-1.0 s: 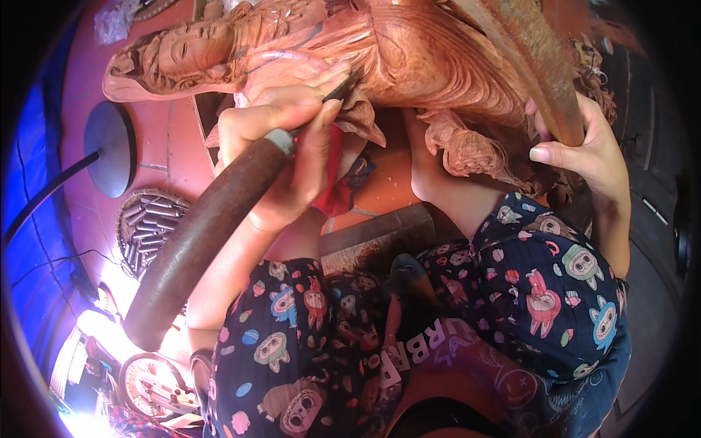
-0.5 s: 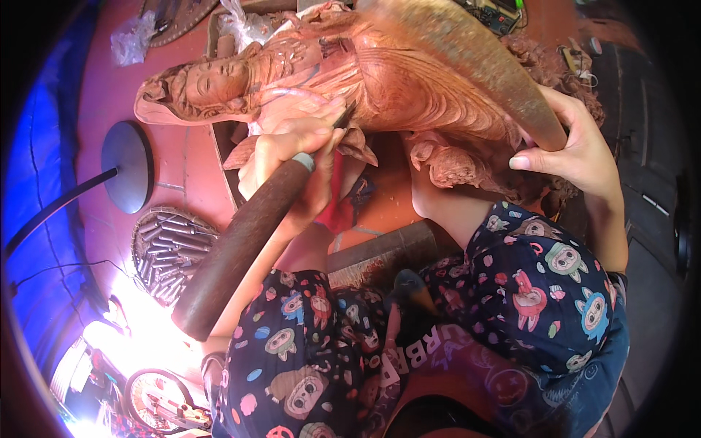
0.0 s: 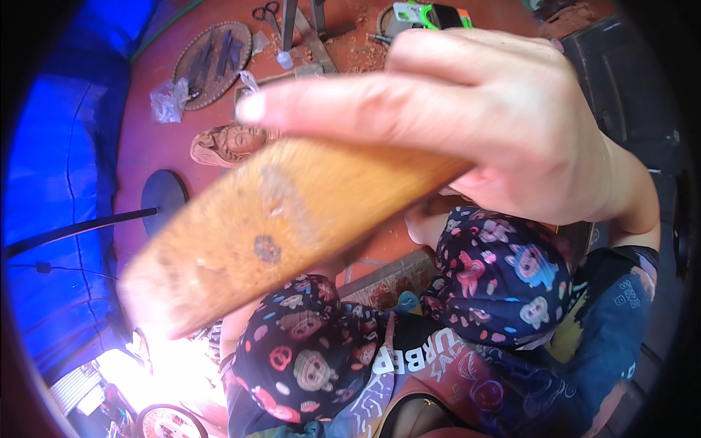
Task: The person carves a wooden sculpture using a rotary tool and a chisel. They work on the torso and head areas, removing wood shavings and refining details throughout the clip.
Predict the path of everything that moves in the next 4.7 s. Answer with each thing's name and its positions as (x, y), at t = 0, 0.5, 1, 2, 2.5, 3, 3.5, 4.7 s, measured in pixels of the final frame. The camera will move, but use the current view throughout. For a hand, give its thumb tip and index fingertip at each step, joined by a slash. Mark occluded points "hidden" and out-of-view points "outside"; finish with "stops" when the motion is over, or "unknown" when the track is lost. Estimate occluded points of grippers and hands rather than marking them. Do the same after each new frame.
chisel with dark wooden handle: (249, 207) (201, 190) (152, 172) (274, 213) (279, 212) (308, 180) (290, 203) (378, 236)
long yellowish wooden mallet: (340, 197) (421, 165) (426, 153) (457, 274) (461, 269) (405, 215) (432, 213) (521, 273)
left hand: (300, 168)/(301, 163) (308, 162)/(307, 149) (216, 148)/(204, 132) (316, 185)/(305, 179) (320, 180)/(311, 173) (323, 177)/(314, 161) (321, 206)/(308, 177) (394, 292)/(377, 268)
right hand: (418, 178)/(307, 109) (449, 133)/(303, 115) (522, 176)/(487, 88) (491, 270)/(456, 229) (499, 257)/(465, 223) (470, 214)/(461, 161) (512, 224)/(523, 174) (506, 211)/(528, 187)

